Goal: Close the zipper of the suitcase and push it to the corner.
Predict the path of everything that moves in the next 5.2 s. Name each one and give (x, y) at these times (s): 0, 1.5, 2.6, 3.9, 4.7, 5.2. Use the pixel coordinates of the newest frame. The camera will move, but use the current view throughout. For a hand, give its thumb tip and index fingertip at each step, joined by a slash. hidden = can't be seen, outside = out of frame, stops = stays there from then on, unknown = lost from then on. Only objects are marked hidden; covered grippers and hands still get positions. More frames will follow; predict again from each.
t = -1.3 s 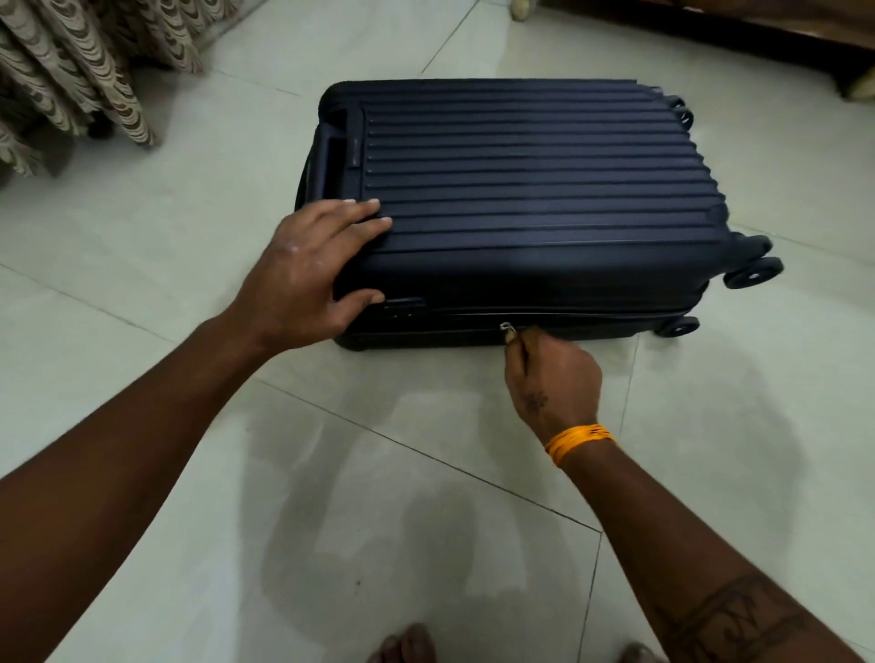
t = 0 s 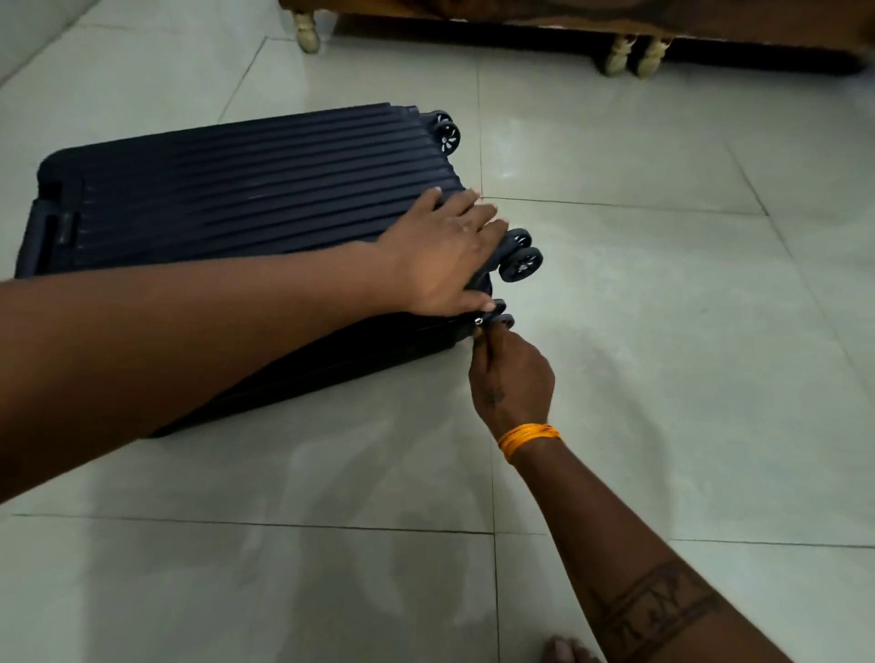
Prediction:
dark ribbed hard-shell suitcase: (260, 253) (202, 399) (156, 412) (108, 318) outside outside
left hand: (483, 297)/(490, 224) (436, 327)/(447, 300) (374, 348)/(362, 283) outside unknown
right hand: (487, 334)/(488, 341) (461, 327)/(457, 318) (324, 253)/(330, 262) (132, 42)/(175, 67) outside outside

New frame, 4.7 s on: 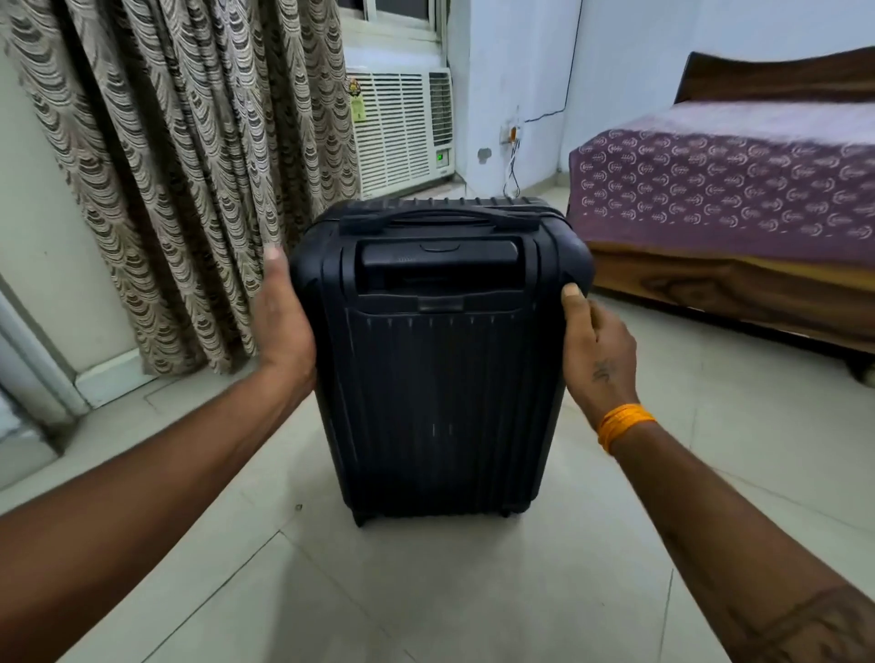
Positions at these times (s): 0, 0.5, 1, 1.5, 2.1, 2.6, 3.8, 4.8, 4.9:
dark ribbed hard-shell suitcase: (440, 355) (440, 327) (432, 285) outside hidden hidden hidden hidden hidden
left hand: (280, 247)/(322, 271) (406, 219)/(406, 205) (409, 202)/(416, 184) outside unknown
right hand: (572, 286)/(555, 325) (483, 213)/(500, 205) (479, 186)/(473, 182) outside unknown

